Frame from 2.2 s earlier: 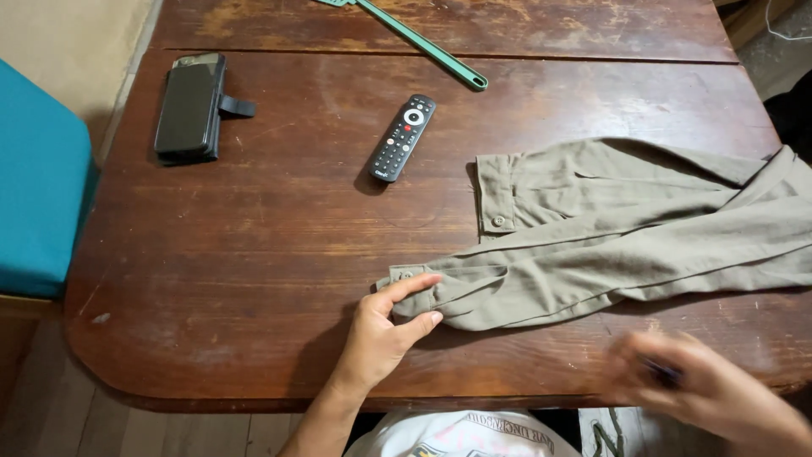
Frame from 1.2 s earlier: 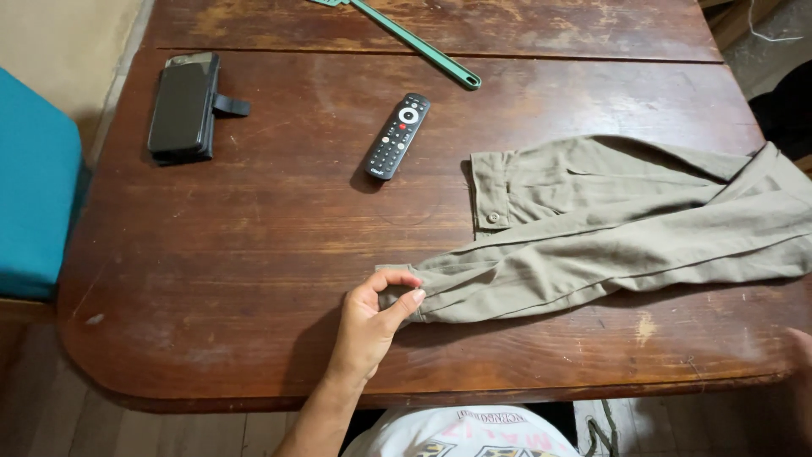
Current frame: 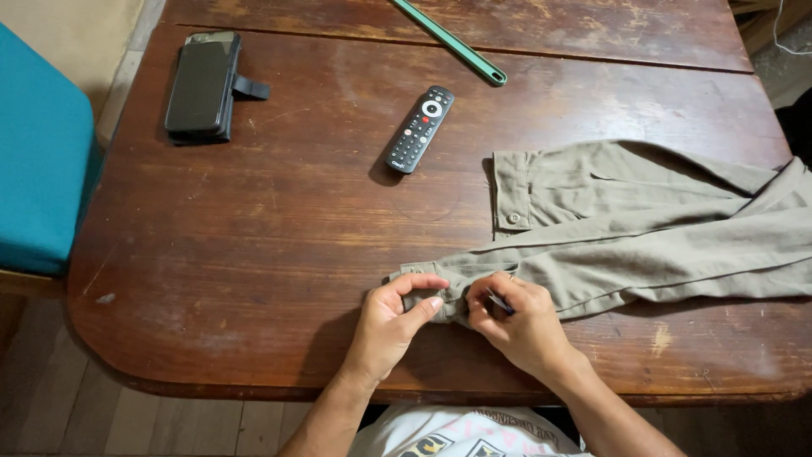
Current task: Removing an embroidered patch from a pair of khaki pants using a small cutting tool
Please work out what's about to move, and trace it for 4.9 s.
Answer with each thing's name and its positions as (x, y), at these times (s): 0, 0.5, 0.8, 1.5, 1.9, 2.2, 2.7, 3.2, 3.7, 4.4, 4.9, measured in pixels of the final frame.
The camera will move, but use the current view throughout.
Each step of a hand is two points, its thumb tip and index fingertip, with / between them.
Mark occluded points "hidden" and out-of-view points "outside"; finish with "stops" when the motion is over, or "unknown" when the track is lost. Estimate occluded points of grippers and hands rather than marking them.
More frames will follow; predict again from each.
blue thread snips: (499, 302) (479, 350) (498, 321) (470, 308) (491, 319) (484, 323) (469, 315) (471, 305) (509, 319) (534, 339) (466, 318)
khaki garment with buttoned cuffs: (647, 239) (648, 238) (648, 238) (653, 240) (665, 237) (673, 239) (673, 243) (675, 242) (663, 244) (650, 233) (645, 225)
left hand: (441, 300)/(448, 285) (436, 300)/(448, 283) (435, 294)/(450, 280) (439, 291)/(454, 278) (450, 293)/(455, 278) (449, 291)/(451, 272) (445, 294)/(448, 286) (444, 296)/(448, 291) (434, 296)/(445, 280) (460, 308)/(463, 303) (446, 301)/(450, 304)
right hand: (476, 304)/(473, 301) (459, 354)/(456, 345) (480, 318)/(478, 324) (471, 320)/(469, 305) (471, 296)/(483, 319) (465, 300)/(476, 323) (453, 320)/(452, 316) (458, 324)/(460, 321) (482, 312)/(483, 315) (541, 344)/(534, 365) (469, 332)/(486, 331)

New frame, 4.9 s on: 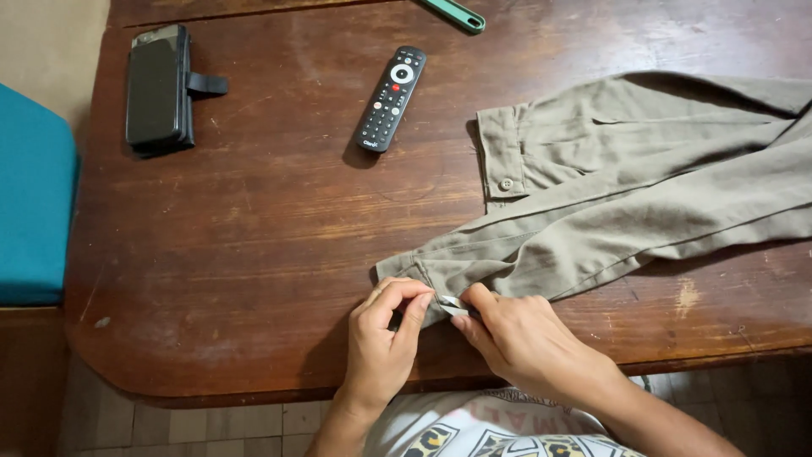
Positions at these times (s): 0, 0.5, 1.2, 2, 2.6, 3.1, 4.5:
blue thread snips: (457, 306) (455, 308) (453, 307) (506, 301) (502, 275) (482, 294) (532, 300)
left hand: (425, 295)/(430, 297) (428, 291)/(431, 294) (427, 290)/(429, 291) (340, 302)/(321, 271) (439, 302)/(431, 303) (433, 295)/(433, 289) (438, 301)/(417, 282)
right hand: (460, 322)/(480, 317) (457, 319)/(475, 315) (455, 317)/(475, 313) (490, 310)/(502, 305) (471, 282)/(488, 275) (463, 302)/(481, 299) (494, 306)/(490, 294)

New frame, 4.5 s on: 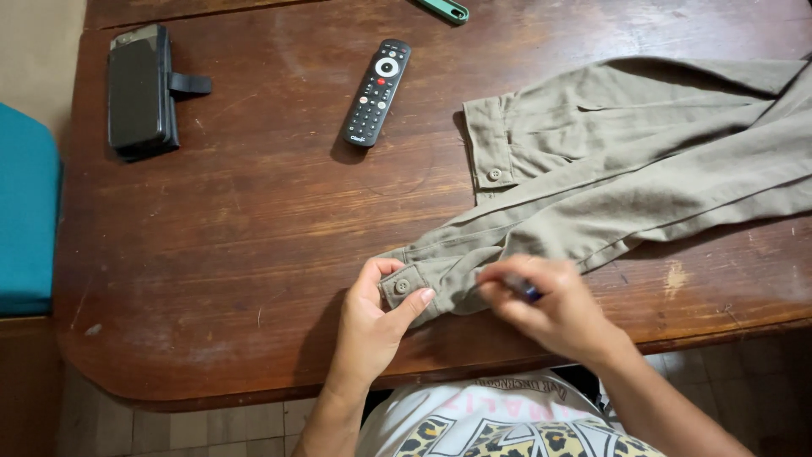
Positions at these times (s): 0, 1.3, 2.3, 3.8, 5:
blue thread snips: (521, 287) (503, 293) (486, 261) (445, 282) (517, 284)
left hand: (429, 292)/(407, 274) (423, 298)/(392, 257) (425, 310)/(432, 273) (428, 305)/(424, 263) (492, 333)/(499, 317)
right hand: (484, 295)/(480, 283) (477, 303)/(487, 294) (454, 274)/(466, 247) (454, 280)/(452, 285) (531, 221)/(514, 242)

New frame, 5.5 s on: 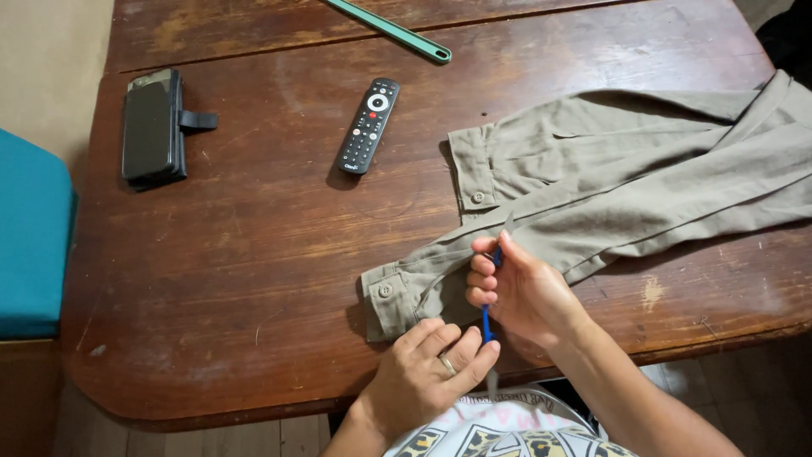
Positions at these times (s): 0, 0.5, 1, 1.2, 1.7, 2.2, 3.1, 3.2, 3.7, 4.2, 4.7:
blue thread snips: (487, 305) (463, 297) (461, 305) (457, 310) (448, 314) (439, 316) (447, 290) (441, 294) (438, 297) (432, 296) (443, 300)
left hand: (476, 357)/(492, 349) (408, 307)/(427, 303) (411, 300)/(427, 294) (414, 301)/(428, 303) (425, 304)/(440, 293) (438, 303)/(424, 312) (416, 303)/(406, 288) (426, 310)/(414, 287) (428, 308)/(425, 296) (413, 291)/(413, 298) (425, 301)/(420, 310)
right hand: (501, 232)/(477, 248) (500, 269)/(470, 249) (482, 280)/(466, 263) (473, 287)/(455, 268) (455, 313)/(446, 311) (452, 322)/(436, 310) (464, 290)/(447, 269) (468, 289)/(444, 269) (466, 303)/(436, 284) (450, 296)/(446, 285) (455, 300)/(460, 289)

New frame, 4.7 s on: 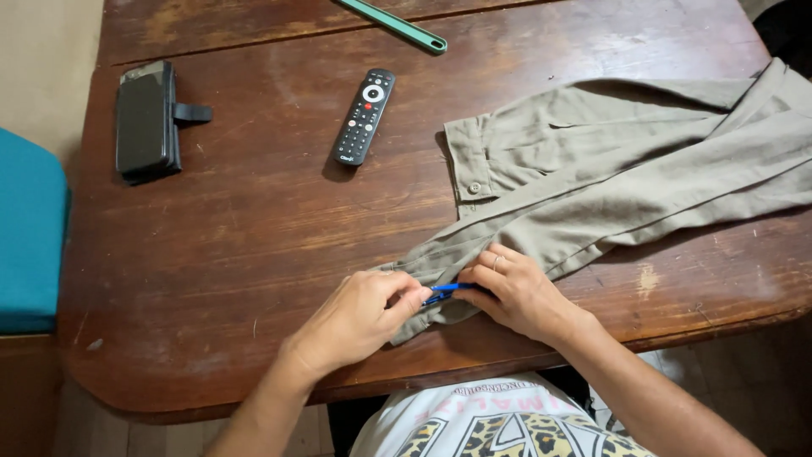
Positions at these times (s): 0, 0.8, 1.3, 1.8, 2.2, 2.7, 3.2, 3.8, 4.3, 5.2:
blue thread snips: (441, 292) (440, 301) (445, 304) (444, 306) (440, 310) (431, 312) (432, 310) (431, 300) (432, 309) (430, 308)
left hand: (424, 293)/(419, 302) (429, 314)/(434, 308) (433, 322)/(435, 307) (432, 330)/(426, 317) (426, 324)/(427, 325) (422, 311)/(426, 323) (423, 307)/(427, 318) (417, 298)/(423, 313) (422, 303)/(425, 317) (423, 321)/(424, 310)
right hand: (453, 292)/(459, 281) (459, 303)/(458, 295) (457, 302)/(454, 293) (455, 307)/(452, 296) (452, 317)/(447, 304) (449, 317)/(446, 302) (449, 314)/(440, 302) (457, 304)/(435, 304) (454, 312)/(447, 318) (445, 315)/(439, 291)

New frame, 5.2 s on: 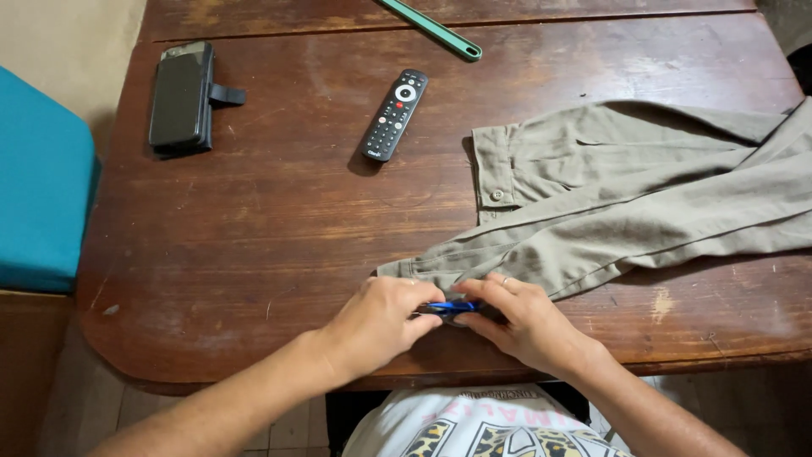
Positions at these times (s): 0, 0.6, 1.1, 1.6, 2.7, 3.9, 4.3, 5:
blue thread snips: (447, 307) (453, 311) (450, 325) (493, 304) (458, 307) (480, 311) (451, 297) (460, 242)
left hand: (438, 319)/(441, 308) (441, 322)/(435, 307) (436, 332)/(432, 319) (411, 332)/(389, 314) (423, 282)/(421, 264) (417, 276)/(420, 265) (446, 294)/(428, 263) (427, 286)/(423, 268)
right hand: (461, 315)/(458, 291) (457, 320)/(447, 301) (453, 339)/(454, 348) (502, 313)/(486, 304) (454, 319)/(475, 325) (458, 303)/(458, 294) (445, 288)/(439, 286) (435, 274)/(441, 256)

